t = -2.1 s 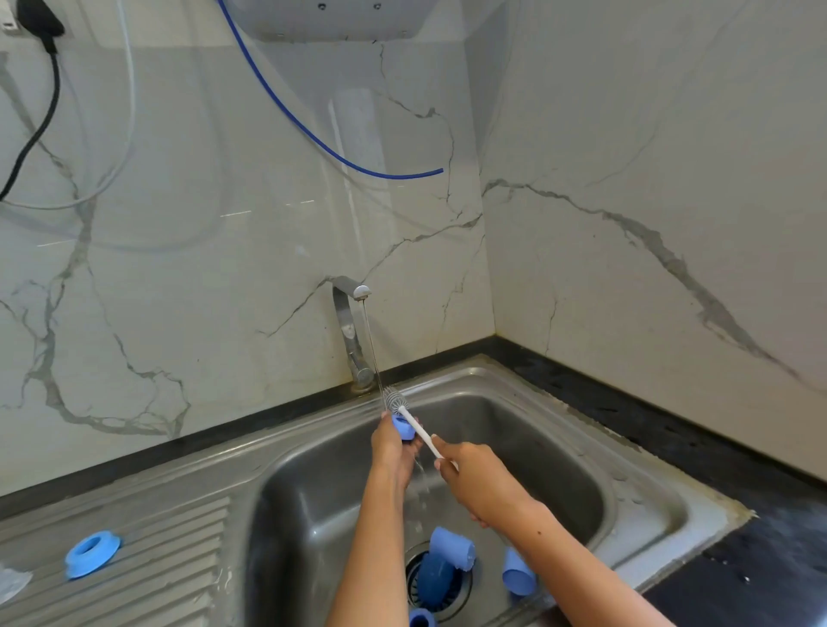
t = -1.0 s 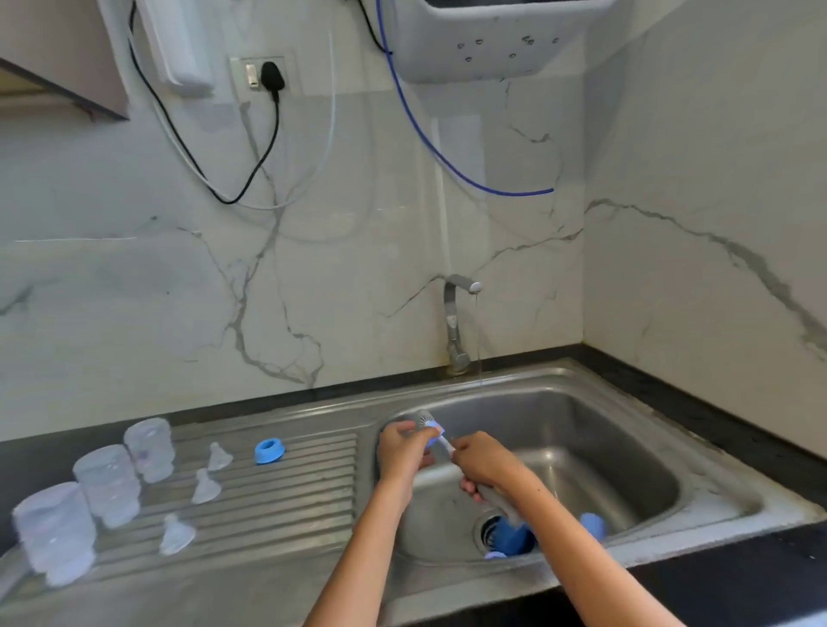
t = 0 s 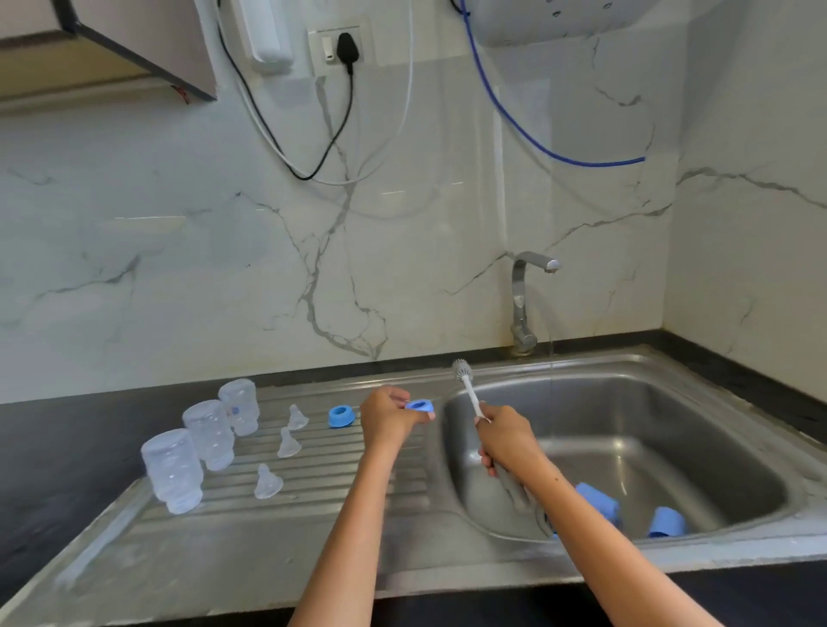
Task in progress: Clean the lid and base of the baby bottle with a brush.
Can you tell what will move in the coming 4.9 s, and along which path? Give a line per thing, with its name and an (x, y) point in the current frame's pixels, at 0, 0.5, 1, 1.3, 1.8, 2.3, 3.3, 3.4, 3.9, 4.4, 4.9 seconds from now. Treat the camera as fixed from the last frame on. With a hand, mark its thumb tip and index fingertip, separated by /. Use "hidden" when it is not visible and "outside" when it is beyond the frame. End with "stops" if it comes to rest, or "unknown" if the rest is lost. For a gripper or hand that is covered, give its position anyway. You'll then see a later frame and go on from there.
white and grey bottle brush: (483, 421) (498, 439) (496, 443) (495, 445) (515, 442) (683, 452) (660, 450) (658, 449) (640, 425) (620, 421) (615, 424)
periwinkle bottle collar ring: (419, 407) (338, 436) (339, 441) (340, 440) (331, 442) stops
periwinkle bottle collar ring: (561, 541) (561, 541) (561, 541) (561, 541) (561, 541) (561, 541) (566, 542) (569, 513) (524, 374) (532, 368) (545, 368)
left hand: (438, 416)/(412, 400) (347, 441)/(326, 423) (347, 447)/(328, 428) (351, 447)/(330, 426) (384, 416)/(376, 409) (549, 443)/(539, 440) (555, 543)/(565, 527) (562, 518)/(568, 501) (523, 365)/(534, 381) (531, 362)/(541, 368) (549, 360)/(553, 375)
right hand: (486, 420)/(474, 410) (500, 434)/(490, 419) (494, 437)/(489, 421) (494, 438)/(488, 423) (513, 434)/(505, 423) (680, 442)/(665, 437) (657, 442)/(643, 428) (657, 442)/(643, 427) (636, 416)/(621, 400) (619, 417)/(599, 396) (606, 422)/(587, 398)

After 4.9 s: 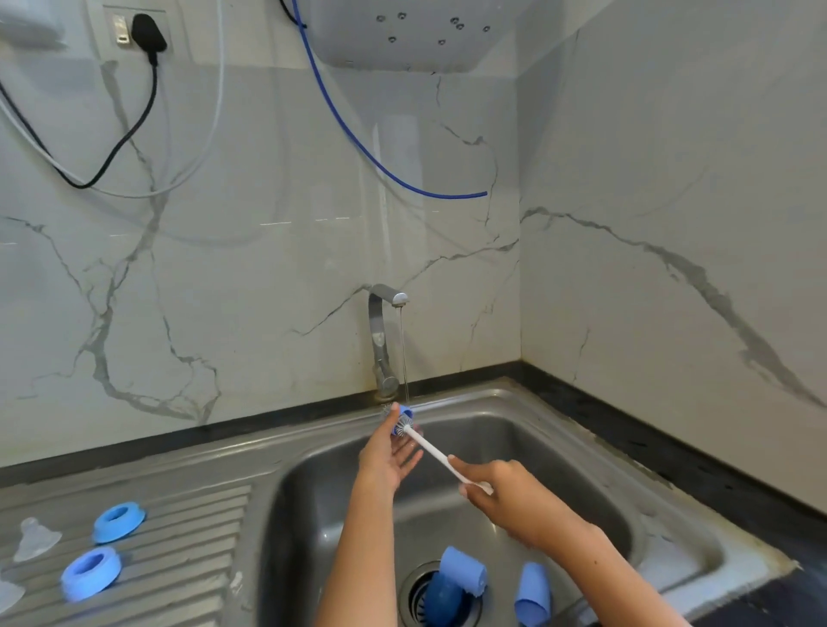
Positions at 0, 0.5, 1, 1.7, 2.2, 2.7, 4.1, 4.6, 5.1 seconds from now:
white and grey bottle brush: (470, 481) (471, 477) (483, 476) (486, 474) (476, 468) (481, 476) (492, 467) (489, 468) (486, 453)
periwinkle bottle collar ring: (402, 416) (405, 427) (407, 423) (403, 419) (406, 407) (394, 412) (407, 411) (390, 415) (422, 413)
left hand: (405, 407)/(413, 423) (412, 421)/(406, 434) (417, 421)/(408, 427) (405, 410)/(406, 424) (408, 398)/(414, 408) (392, 407)/(399, 414) (406, 400)/(412, 417) (382, 406)/(395, 413) (425, 413)/(421, 417)
right hand: (461, 479)/(442, 451) (472, 473)/(453, 453) (487, 476)/(463, 446) (484, 471)/(463, 440) (476, 464)/(462, 440) (481, 475)/(467, 465) (485, 466)/(470, 439) (487, 475)/(475, 459) (481, 451)/(471, 427)

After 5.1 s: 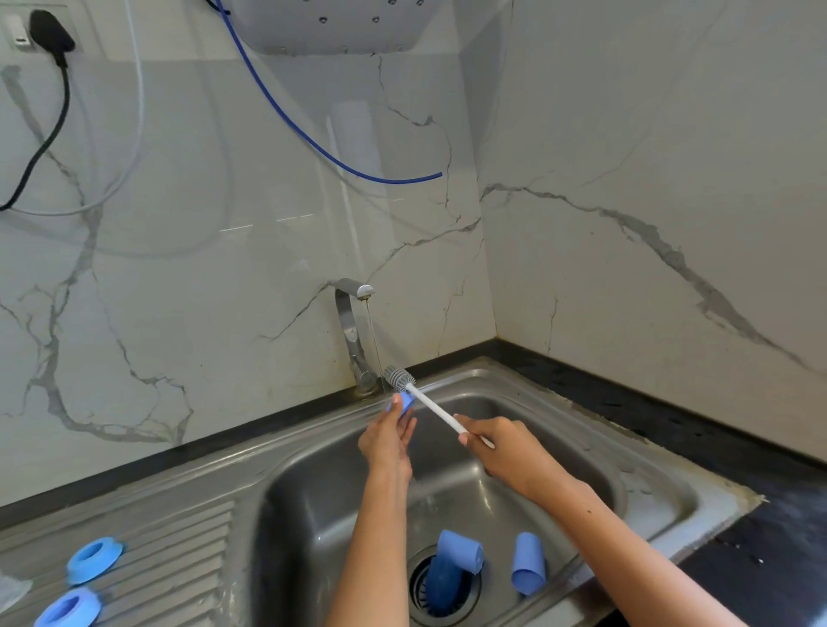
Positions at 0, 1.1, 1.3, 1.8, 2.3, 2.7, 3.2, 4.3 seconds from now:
white and grey bottle brush: (468, 434) (466, 439) (466, 448) (463, 444) (452, 442) (459, 444) (462, 442) (473, 437)
periwinkle bottle collar ring: (401, 403) (390, 408) (374, 413) (377, 404) (383, 404) (390, 409) (391, 407) (400, 402)
left hand: (404, 403)/(401, 407) (385, 404)/(390, 399) (376, 410)/(375, 411) (385, 405)/(379, 400) (383, 396)/(388, 398) (378, 395)/(392, 402) (385, 395)/(393, 399) (404, 405)/(397, 395)
right hand: (462, 433)/(450, 411) (463, 435)/(453, 417) (465, 444)/(451, 433) (463, 439)/(449, 420) (450, 441)/(438, 420) (455, 441)/(442, 423) (458, 438)/(446, 422) (472, 431)/(459, 415)

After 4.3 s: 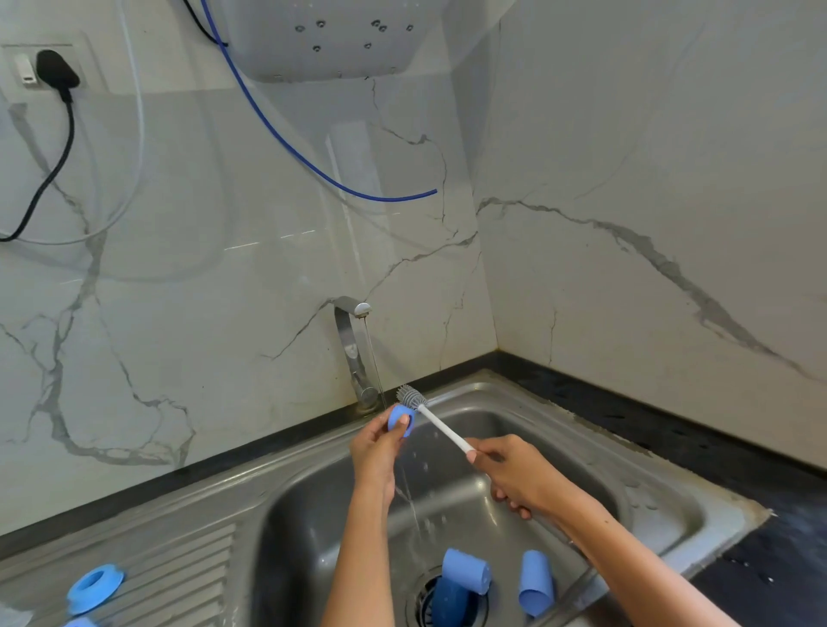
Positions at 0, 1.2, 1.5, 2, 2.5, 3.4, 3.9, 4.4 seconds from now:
white and grey bottle brush: (474, 454) (462, 463) (457, 472) (454, 468) (454, 476) (457, 480) (467, 496) (475, 472)
periwinkle bottle collar ring: (401, 419) (378, 438) (372, 436) (382, 434) (371, 435) (364, 435) (396, 431) (394, 432)
left hand: (405, 422)/(398, 412) (386, 420)/(382, 420) (362, 427)/(371, 423) (373, 421)/(380, 421) (371, 422)/(369, 422) (357, 430)/(365, 428) (391, 420)/(400, 419) (383, 421)/(391, 426)
right hand: (473, 448)/(460, 431) (459, 460)/(445, 444) (457, 467)/(441, 452) (451, 465)/(439, 444) (453, 466)/(438, 449) (456, 471)/(441, 455) (452, 467)/(441, 474) (470, 462)/(466, 477)

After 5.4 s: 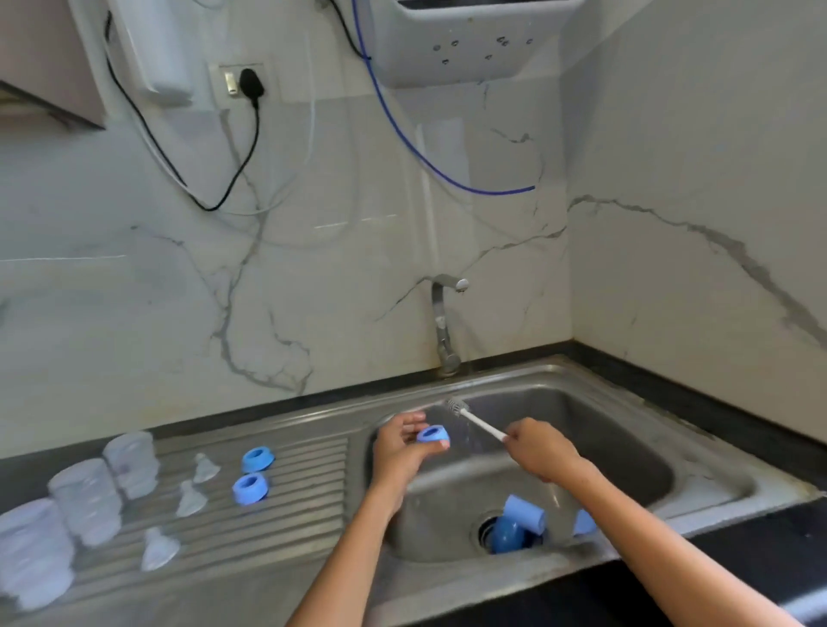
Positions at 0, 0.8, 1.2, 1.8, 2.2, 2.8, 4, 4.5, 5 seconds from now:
white and grey bottle brush: (507, 440) (470, 473) (425, 476) (424, 478) (437, 471) (572, 443) (563, 447) (541, 429) (543, 427)
periwinkle bottle collar ring: (433, 436) (413, 465) (258, 487) (230, 537) stops
dark blue dome lid: (507, 535) (507, 535) (507, 535) (507, 535) (507, 535) (507, 535) (475, 483) (460, 400) (480, 384)
left hand: (447, 448)/(427, 421) (422, 488)/(406, 429) (269, 515)/(254, 453) (236, 562)/(240, 504) (268, 494)/(271, 485) (474, 437)/(484, 439) (483, 483)/(465, 472) (470, 391)/(469, 400) (490, 381)/(481, 388)
right hand: (511, 439)/(509, 452) (463, 465)/(456, 469) (424, 468)/(413, 474) (424, 471)/(413, 474) (437, 468)/(429, 476) (565, 430)/(553, 434) (554, 439)/(544, 441) (532, 421)/(518, 406) (534, 421)/(524, 403)

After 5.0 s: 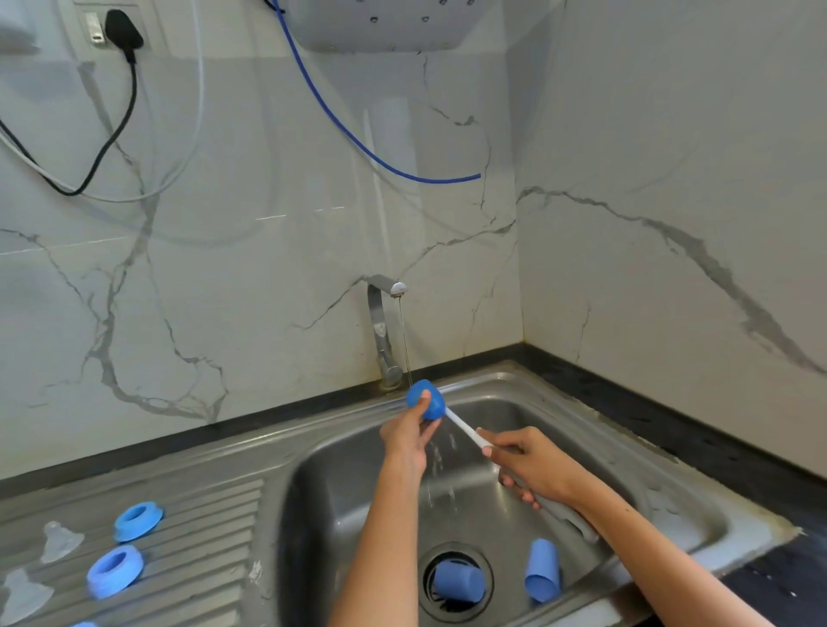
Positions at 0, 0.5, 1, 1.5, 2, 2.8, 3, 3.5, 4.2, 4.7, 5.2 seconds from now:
dark blue dome lid: (425, 399) (405, 408) (400, 417) (399, 421) (421, 414) (403, 424) (402, 420) (401, 419) (408, 399) (402, 423) (405, 416)
left hand: (435, 398)/(425, 405) (415, 401)/(404, 411) (409, 406)/(396, 422) (407, 413)/(395, 428) (421, 410)/(422, 416) (410, 405)/(409, 414) (391, 400)/(409, 410) (409, 399)/(405, 415) (402, 394)/(405, 397) (397, 402)/(392, 422) (395, 400)/(407, 411)
right hand: (484, 447)/(473, 424) (486, 446)/(471, 419) (484, 452)/(468, 427) (479, 455)/(462, 432) (476, 443)/(466, 418) (492, 468)/(468, 444) (482, 459)/(462, 445) (484, 454)/(467, 441) (490, 441)/(476, 428) (491, 434)/(472, 409) (489, 455)/(476, 448)

